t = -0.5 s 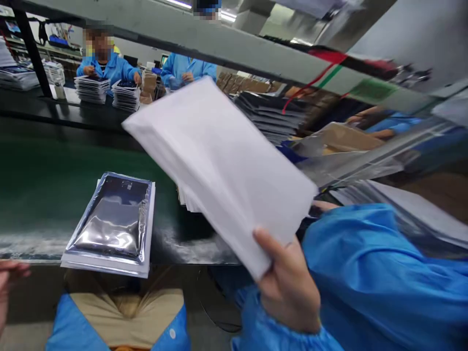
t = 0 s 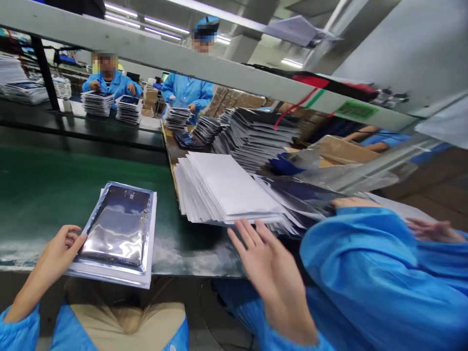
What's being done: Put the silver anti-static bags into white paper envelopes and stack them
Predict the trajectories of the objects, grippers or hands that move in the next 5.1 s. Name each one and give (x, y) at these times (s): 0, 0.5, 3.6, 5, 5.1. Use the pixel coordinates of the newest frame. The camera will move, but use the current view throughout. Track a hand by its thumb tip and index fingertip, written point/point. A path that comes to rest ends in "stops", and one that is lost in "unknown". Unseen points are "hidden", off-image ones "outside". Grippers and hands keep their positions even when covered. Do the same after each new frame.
silver anti-static bag: (117, 224) (121, 223) (169, 288) (136, 290) (136, 286)
white paper envelope: hidden hidden (111, 230) (88, 245) (87, 247)
left hand: (88, 235)/(83, 234) (100, 226)/(100, 219) (88, 291)/(94, 268) unknown
right hand: (250, 227)/(249, 218) (149, 243)/(151, 231) (185, 322)/(182, 305) (157, 316)/(152, 309) (156, 316)/(151, 311)

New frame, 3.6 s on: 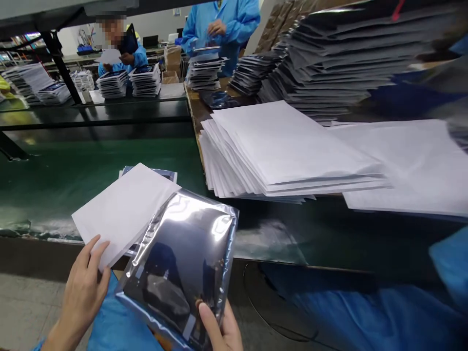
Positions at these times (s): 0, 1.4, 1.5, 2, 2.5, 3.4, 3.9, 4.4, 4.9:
silver anti-static bag: (181, 265) (153, 266) (153, 263) (158, 264) (142, 284) outside outside outside outside
white paper envelope: (123, 210) (107, 224) (106, 225) (100, 224) (93, 246) (130, 301) (132, 300) (133, 293) (130, 320)
right hand: (202, 298)/(202, 281) (170, 289)/(169, 282) (169, 289)/(167, 284) (162, 293)/(162, 286) outside/(138, 320) (171, 301)/(169, 297) (168, 337)/(175, 305) (171, 336)/(175, 308) (165, 341)/(171, 330)

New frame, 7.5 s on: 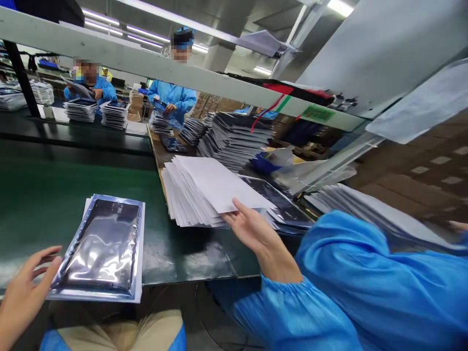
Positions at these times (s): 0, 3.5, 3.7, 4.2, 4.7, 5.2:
white paper envelope: (222, 183) (211, 197) stops
silver anti-static bag: (102, 246) (147, 296) (145, 297) (136, 306) (158, 296) (151, 310)
white paper envelope: hidden (102, 243) (101, 244) (95, 250) (120, 247) (95, 258)
left hand: (63, 257)/(61, 251) (72, 325)/(73, 332) (71, 329)/(71, 343) (60, 350)/outside outside (56, 329)/(57, 315)
right hand: (235, 202)/(234, 199) (165, 302)/(168, 285) (163, 298)/(165, 284) (156, 301)/(156, 293) (155, 308)/(159, 303) outside/(149, 328)

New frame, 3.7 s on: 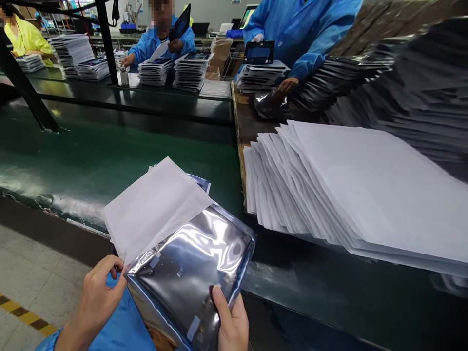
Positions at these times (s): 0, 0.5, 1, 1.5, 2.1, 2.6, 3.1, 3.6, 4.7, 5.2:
silver anti-static bag: (194, 273) (184, 277) (211, 280) (198, 287) outside outside hidden hidden hidden hidden
white paper envelope: (155, 207) (149, 211) (175, 215) (149, 218) (126, 283) (136, 307) outside (116, 317) (375, 146) (405, 174)
left hand: (125, 267)/(125, 277) (117, 279)/(121, 291) (135, 290)/(135, 306) (115, 261)/(117, 251) (89, 291)/(89, 288) (95, 298)/(100, 304) outside outside/(84, 329) (104, 194)/(107, 191) (132, 211)/(129, 213)
right hand: (216, 286)/(218, 270) (206, 284)/(206, 273) (205, 290)/(208, 285) (173, 313)/(192, 299) (191, 305)/(179, 291) (184, 319)/(176, 314) outside (148, 343)/(151, 315) outside outside/(458, 259)

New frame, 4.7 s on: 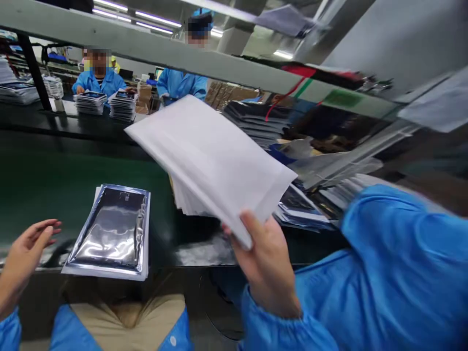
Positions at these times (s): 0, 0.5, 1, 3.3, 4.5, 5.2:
white paper envelope: (212, 164) (230, 176) stops
silver anti-static bag: (112, 228) (112, 228) (116, 221) hidden (143, 278) (117, 323)
white paper envelope: hidden hidden hidden (90, 240) (96, 240) (61, 284)
left hand: (52, 226)/(55, 223) (86, 237)/(83, 241) (94, 225)/(97, 219) (69, 304)/(66, 292) (80, 325)/(83, 326) outside/(42, 337)
right hand: (240, 209)/(241, 199) (245, 214)/(245, 208) (144, 234)/(147, 233) unknown

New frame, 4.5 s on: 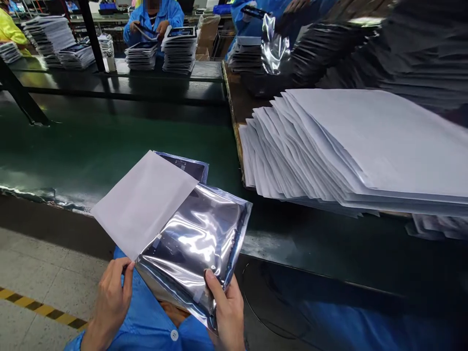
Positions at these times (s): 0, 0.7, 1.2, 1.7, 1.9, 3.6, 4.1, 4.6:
silver anti-static bag: (196, 249) (165, 277) (137, 340) outside outside hidden hidden hidden
white paper envelope: (144, 200) (116, 229) (127, 273) (147, 287) (146, 290) (122, 293) (349, 103) outside
left hand: (132, 267)/(134, 267) (100, 270)/(105, 261) unknown
right hand: (207, 270)/(206, 266) (159, 347)/(158, 306) (183, 271)/(176, 263) (195, 299)/(188, 294) (195, 302)/(190, 299) (143, 295)/(141, 274) outside/(420, 167) outside

